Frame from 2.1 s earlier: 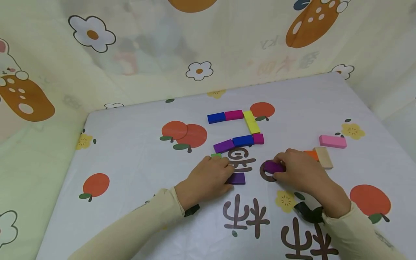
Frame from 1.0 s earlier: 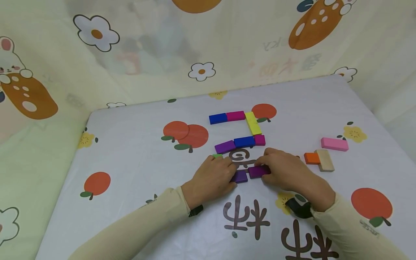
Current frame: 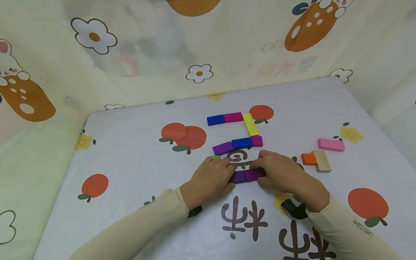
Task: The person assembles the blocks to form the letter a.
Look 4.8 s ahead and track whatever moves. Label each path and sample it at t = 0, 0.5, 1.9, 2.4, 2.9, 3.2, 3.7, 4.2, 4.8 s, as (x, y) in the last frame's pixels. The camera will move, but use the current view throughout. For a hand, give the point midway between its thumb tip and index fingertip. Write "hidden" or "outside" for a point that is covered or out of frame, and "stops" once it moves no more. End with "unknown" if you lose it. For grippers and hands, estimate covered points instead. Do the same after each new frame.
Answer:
light pink rectangular block: (332, 144) (332, 144) (332, 144) (332, 145) (330, 144) (325, 141) (290, 145) (273, 152) (267, 153)
left hand: (238, 176) (239, 176) (239, 178) (240, 178) (240, 178) (240, 178) (240, 178) (249, 176) (256, 175)
right hand: (258, 174) (258, 173) (327, 152) (336, 145) (337, 146) (328, 144) (295, 148) (278, 155) (274, 158)

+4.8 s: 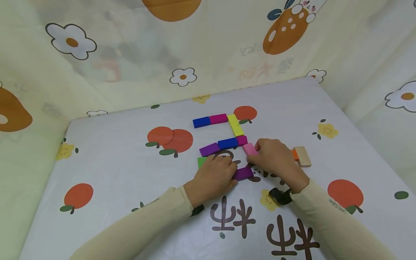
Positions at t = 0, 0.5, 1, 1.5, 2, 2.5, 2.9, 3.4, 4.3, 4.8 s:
small orange block: (294, 155) (294, 155) (294, 155) (294, 155) (294, 155) (290, 153) (291, 154) (269, 163) (255, 170) (255, 171)
left hand: (242, 173) (241, 176) (240, 176) (241, 176) (241, 176) (240, 176) (241, 176) (240, 176) (227, 180) (227, 180)
right hand: (258, 156) (255, 156) (255, 156) (254, 156) (256, 153) (291, 153) (295, 156) (272, 166) (258, 171) (259, 171)

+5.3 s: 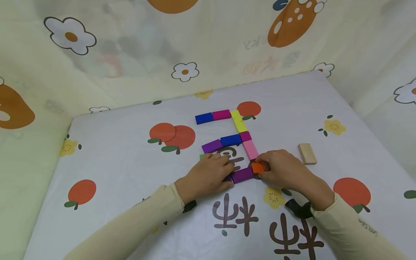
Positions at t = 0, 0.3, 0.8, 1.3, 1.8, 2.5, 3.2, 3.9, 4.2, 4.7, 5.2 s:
plain wooden block: (307, 154) (307, 154) (307, 154) (305, 152) (293, 156) (276, 165) (273, 165) stops
left hand: (239, 176) (239, 178) (239, 180) (240, 179) (243, 179) (249, 160) (254, 161) (252, 159) (253, 160) (250, 177) (246, 179)
right hand: (261, 169) (262, 168) (269, 160) (307, 148) (297, 156) (277, 166) (274, 165) (271, 165) (271, 166) (271, 165) (267, 165)

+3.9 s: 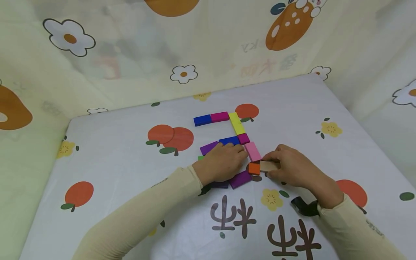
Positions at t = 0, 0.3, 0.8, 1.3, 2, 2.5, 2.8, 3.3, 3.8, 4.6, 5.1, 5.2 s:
left hand: (250, 161) (250, 161) (248, 179) (244, 180) (243, 179) (243, 180) (242, 180) (242, 180) (224, 179) stops
right hand: (269, 167) (269, 168) (269, 167) (264, 167) (260, 171) (263, 153) (258, 153) (257, 154) (273, 168) (268, 166) stops

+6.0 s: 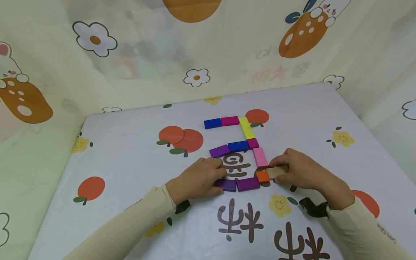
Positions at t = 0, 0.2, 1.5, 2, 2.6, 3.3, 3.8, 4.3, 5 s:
left hand: (230, 184) (231, 183) (247, 184) stops

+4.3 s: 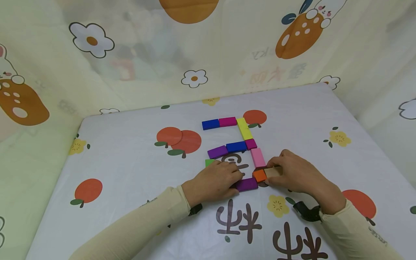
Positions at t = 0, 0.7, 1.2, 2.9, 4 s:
plain wooden block: (274, 173) (274, 172) hidden (270, 186) (270, 186)
right hand: (271, 175) (271, 174) (265, 176) (275, 188) (272, 186)

